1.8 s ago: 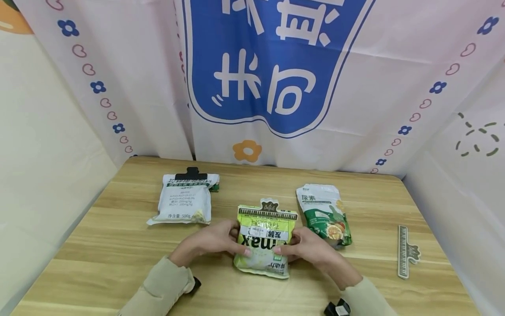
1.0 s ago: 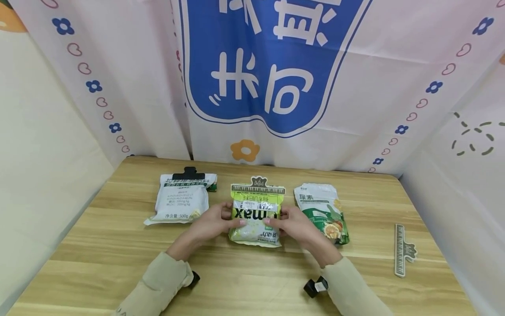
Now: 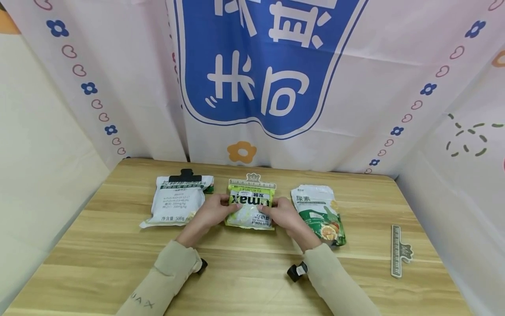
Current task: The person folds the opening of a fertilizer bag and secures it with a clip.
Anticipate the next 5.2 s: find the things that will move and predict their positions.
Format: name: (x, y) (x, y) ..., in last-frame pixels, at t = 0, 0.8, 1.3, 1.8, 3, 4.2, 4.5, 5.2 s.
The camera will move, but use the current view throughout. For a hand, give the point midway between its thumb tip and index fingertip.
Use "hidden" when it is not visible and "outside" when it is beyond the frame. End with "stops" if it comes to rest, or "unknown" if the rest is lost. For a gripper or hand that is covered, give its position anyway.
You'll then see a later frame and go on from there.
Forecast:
left hand: (231, 203) (232, 206) (231, 206) (229, 200) (266, 190) (299, 217) stops
right hand: (252, 208) (252, 206) (252, 206) (252, 207) (289, 197) (328, 213) (324, 217) (325, 218)

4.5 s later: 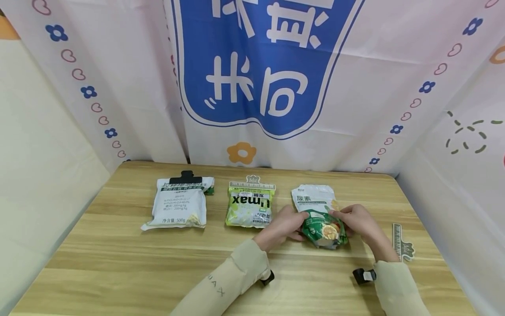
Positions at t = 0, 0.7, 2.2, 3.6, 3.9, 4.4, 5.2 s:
green and white urea fertilizer bag: (319, 217) (320, 217) (304, 221) (268, 251) stops
left hand: (302, 217) (300, 218) (281, 220) (252, 244) (252, 249) (248, 239) (237, 237)
right hand: (325, 216) (326, 217) (306, 217) (273, 243) (276, 244) (278, 240) (277, 239)

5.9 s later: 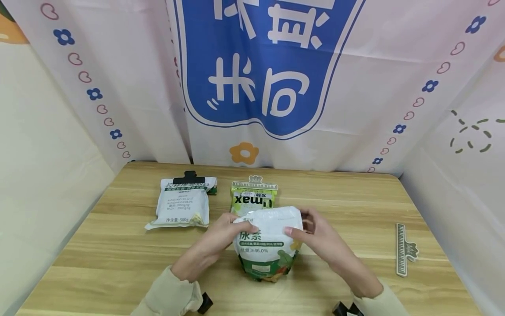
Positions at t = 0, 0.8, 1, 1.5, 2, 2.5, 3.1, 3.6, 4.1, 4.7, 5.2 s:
left hand: (244, 233) (254, 226) (255, 243) (251, 244) (253, 242) (256, 246) stops
right hand: (279, 219) (268, 241) (269, 243) (271, 242) (276, 239) (277, 241) (295, 229) (326, 219) (355, 216) (390, 225) (404, 255)

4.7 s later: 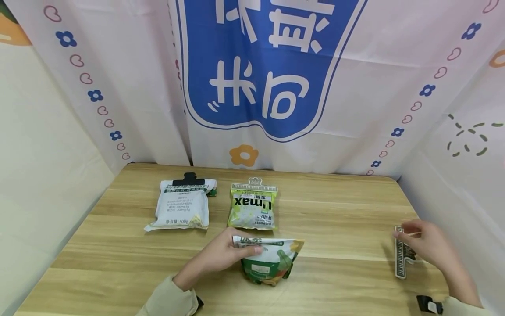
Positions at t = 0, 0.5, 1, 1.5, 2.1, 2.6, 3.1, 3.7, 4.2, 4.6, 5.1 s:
piano-key pattern clip: (402, 251) (399, 251) (398, 250) (393, 241) (366, 225) (344, 225) (328, 225) (296, 238) (286, 238) (276, 240) (262, 241)
right hand: (389, 227) (403, 257) (400, 254) (391, 238) (363, 219) (341, 221) (327, 224) (299, 238) (286, 238) (276, 239) (261, 241)

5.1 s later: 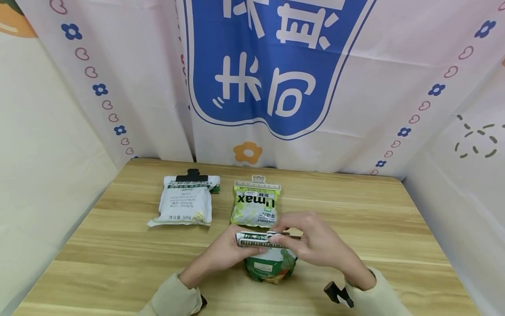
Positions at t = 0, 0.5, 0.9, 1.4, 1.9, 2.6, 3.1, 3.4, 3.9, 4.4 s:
green and white urea fertilizer bag: (270, 260) (270, 260) (270, 259) (269, 259) (270, 259) (270, 258) (270, 258) (271, 254) (279, 253) (307, 245)
piano-key pattern clip: (269, 241) (267, 238) (267, 238) (268, 238) (271, 239) (272, 239) (272, 237) (273, 228) (282, 220) (311, 212)
left hand: (262, 245) (262, 243) (261, 245) (262, 242) (262, 244) (262, 244) (256, 242) (248, 228) (252, 223) (282, 211)
right hand: (265, 239) (261, 238) (261, 238) (259, 240) (275, 245) (276, 251) (271, 253) (272, 249) (281, 249) (308, 240)

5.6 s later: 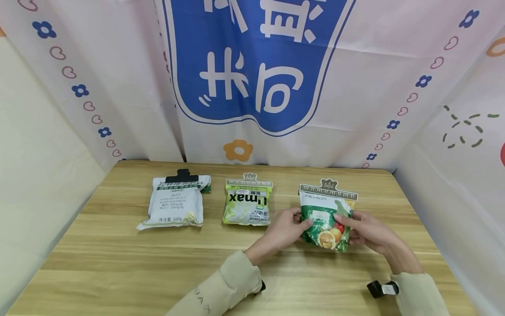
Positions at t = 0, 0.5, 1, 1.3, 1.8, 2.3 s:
right hand: (328, 218) (326, 212) stops

